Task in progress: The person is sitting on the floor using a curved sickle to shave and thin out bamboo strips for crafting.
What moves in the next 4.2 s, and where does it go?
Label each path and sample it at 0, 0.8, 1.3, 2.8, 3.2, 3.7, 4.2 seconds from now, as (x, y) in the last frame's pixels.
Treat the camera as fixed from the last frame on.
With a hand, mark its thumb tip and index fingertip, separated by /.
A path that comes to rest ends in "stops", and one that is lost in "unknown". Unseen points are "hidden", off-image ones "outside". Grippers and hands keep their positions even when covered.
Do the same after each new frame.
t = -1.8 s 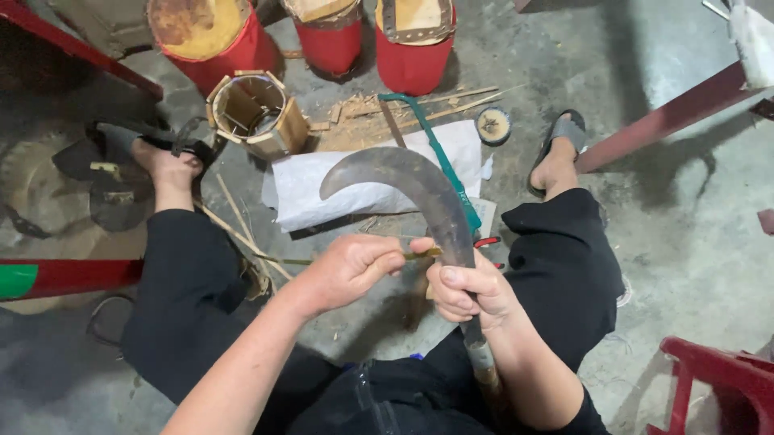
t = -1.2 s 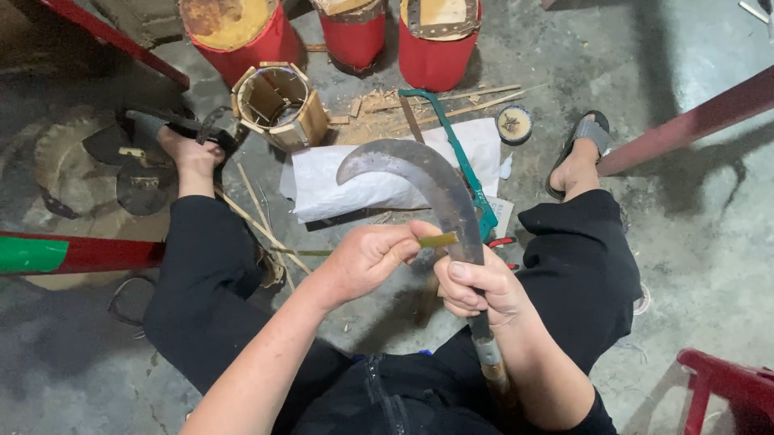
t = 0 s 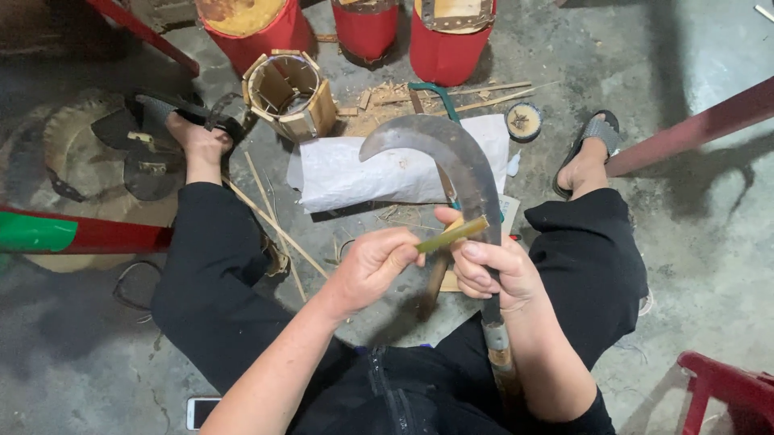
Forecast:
curved sickle with wooden handle: (486, 236) (469, 244) (472, 242) (473, 239) (481, 235) (481, 229) (474, 224)
green bamboo strip: (393, 257) (378, 240) (382, 239) (396, 245) (413, 248) (407, 249) (394, 248)
left hand: (415, 245)/(421, 266) (419, 225)/(421, 242) (409, 228)/(409, 252) (399, 230)/(414, 210) (414, 251)/(432, 215) (397, 258)/(424, 225) (385, 249)/(406, 226)
right hand: (468, 249)/(439, 209) (444, 252)/(422, 216) (447, 249)/(423, 208) (452, 250)/(429, 208) (459, 241)/(447, 240) (461, 236)/(442, 214) (454, 233)/(433, 195)

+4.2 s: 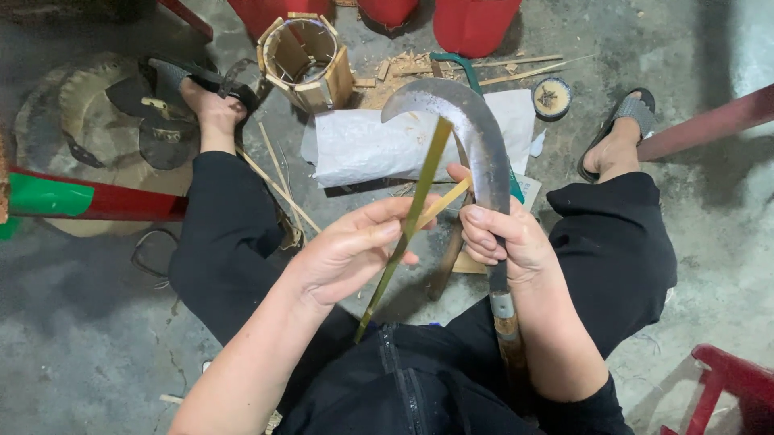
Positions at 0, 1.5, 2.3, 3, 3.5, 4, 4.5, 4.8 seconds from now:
curved sickle with wooden handle: (493, 205) (501, 195) (500, 191) (504, 189) (504, 188) (501, 189) (462, 194) (423, 219)
green bamboo strip: (409, 227) (381, 211) (348, 191) (316, 185) (309, 186) (286, 192) (324, 162) (432, 133)
pale inner bamboo strip: (443, 203) (431, 209) (417, 211) (410, 214) (408, 217) (400, 222) (387, 131) (474, 126)
left hand: (399, 227)/(422, 204) (369, 241)/(385, 225) (330, 248)/(348, 238) (309, 260)/(321, 259) (305, 254)/(315, 266) (287, 249)/(293, 274) (340, 225)/(350, 236) (379, 216)/(391, 219)
right hand: (472, 214)/(452, 173) (477, 203)/(458, 162) (477, 200)/(458, 158) (479, 196)/(461, 152) (481, 196)/(462, 153) (478, 196)/(458, 158) (444, 196)/(451, 214) (402, 222)/(410, 224)

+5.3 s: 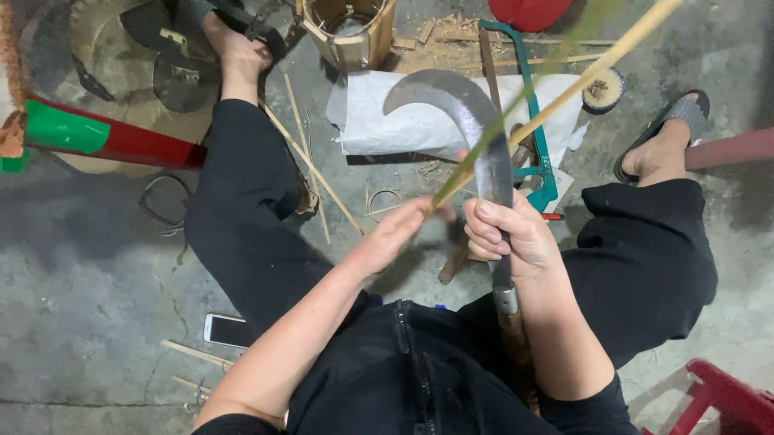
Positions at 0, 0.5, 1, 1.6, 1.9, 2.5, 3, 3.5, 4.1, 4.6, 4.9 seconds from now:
curved sickle with wooden handle: (496, 199) (466, 215) (472, 211) (460, 216) (462, 214) (440, 216) (465, 202) (464, 203) (459, 255) (475, 276) (636, 220)
green bamboo strip: (496, 127) (568, 141) (566, 131) (566, 131) (545, 123) (412, 116) (330, 127) (309, 144) (272, 145) (295, 138) (298, 110)
pale inner bamboo strip: (562, 97) (550, 124) (548, 130) (578, 123) (545, 137) (514, 151) (513, 140) (469, 145) stops
left hand: (427, 211)/(449, 199) (421, 212)/(429, 229) (415, 211)/(424, 227) (416, 210)/(426, 223) (417, 210)/(423, 231) (376, 188)/(396, 177) (308, 219)/(310, 242) (322, 223)/(344, 234) (283, 234)/(313, 227) (310, 247)/(319, 262) (298, 241)/(327, 237)
right hand: (480, 195)/(487, 215) (443, 218)/(426, 198) (451, 215)/(432, 206) (435, 215)/(420, 203) (439, 216)/(419, 201) (414, 213)/(420, 221) (443, 187)/(437, 180) (440, 189)/(439, 166) (441, 239)/(453, 207) (475, 303)/(484, 261) (606, 272)/(658, 217)

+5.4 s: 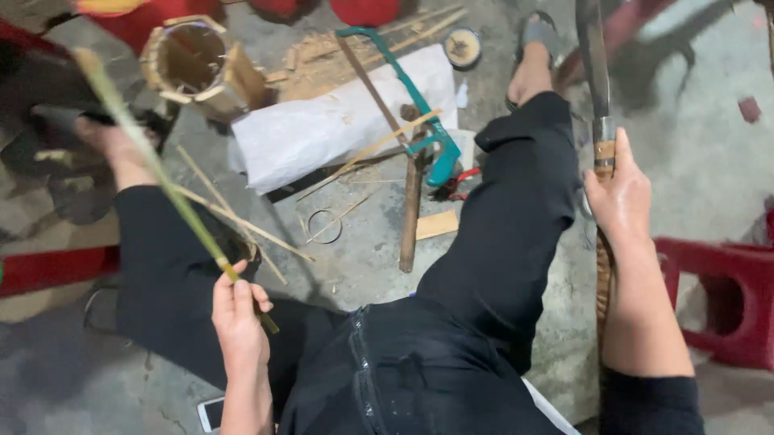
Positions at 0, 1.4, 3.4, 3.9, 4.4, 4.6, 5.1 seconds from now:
curved sickle with wooden handle: (603, 127) (531, 159) hidden hidden hidden hidden hidden
green bamboo strip: (172, 193) (252, 137) (192, 206) (226, 198) (197, 197) (227, 176) (250, 137)
purple string: hidden hidden (375, 207) hidden hidden hidden (318, 200)
left hand: (241, 283)/(244, 264) (274, 262)/(285, 261) (246, 260)/(254, 259) (261, 292)/(267, 289) (244, 288)/(251, 276) (270, 251)/(266, 226) (309, 210)/(299, 190)
right hand: (593, 176)/(624, 131) (593, 169)/(585, 169) unknown

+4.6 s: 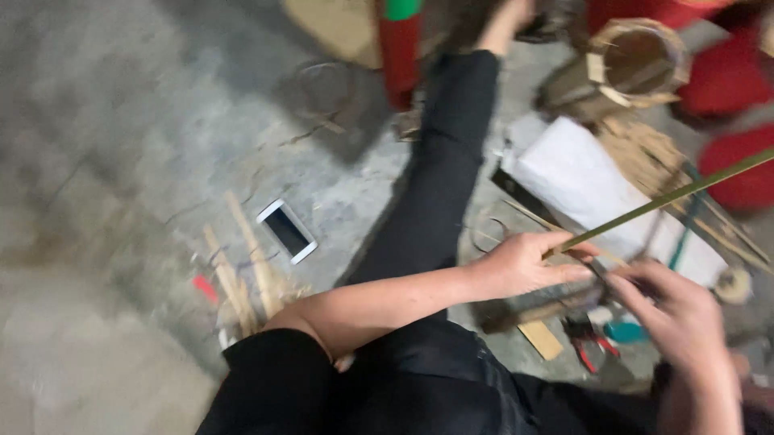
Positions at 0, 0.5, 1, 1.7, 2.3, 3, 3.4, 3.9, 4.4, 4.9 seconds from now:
green bamboo strip: (647, 208) (686, 203) (648, 171) (686, 209) (700, 234) (733, 254) (684, 207) (678, 211) (694, 232) (689, 233)
purple string: hidden (653, 296) (612, 282) (607, 328) (654, 330) (636, 332) (636, 278) (649, 272) (642, 279) (645, 281)
left hand: (580, 277)/(592, 255) (636, 292)/(641, 267) (613, 275)/(602, 271) (625, 303)/(615, 300) (637, 305)/(642, 296) (632, 303)/(632, 303) (622, 262)/(625, 265) (624, 271)/(630, 267) (628, 294)/(631, 283) (644, 300)/(646, 294)
right hand: (618, 288)/(617, 280) (635, 284)/(638, 282) (685, 292)/(684, 277) (643, 297)/(643, 297) (671, 300)/(671, 296) (666, 291)/(664, 286) (646, 306)/(637, 303) (651, 300)/(649, 294) (643, 302)/(640, 299) (664, 290)/(646, 289)

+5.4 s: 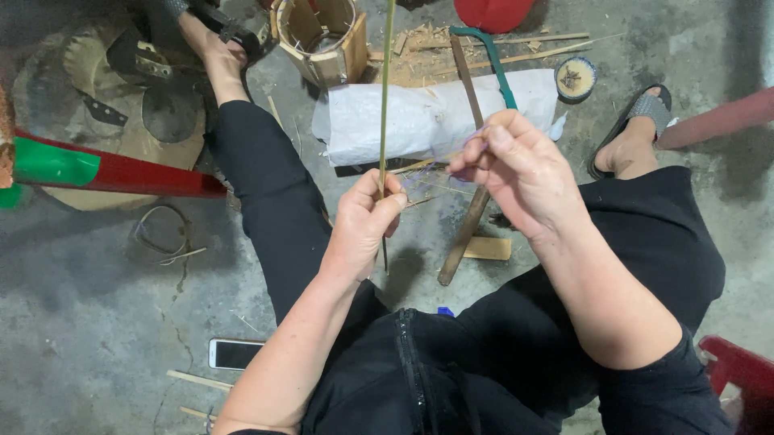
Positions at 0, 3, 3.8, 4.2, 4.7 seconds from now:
green bamboo strip: (383, 127) (115, 248) (220, 181) (286, 159) (259, 175)
purple string: (438, 179) (458, 215) (308, 203) (374, 210) (358, 280)
left hand: (406, 200)/(400, 195) (153, 284)/(156, 275) (265, 250)/(266, 245) (316, 226)/(315, 218) (302, 292)/(304, 279)

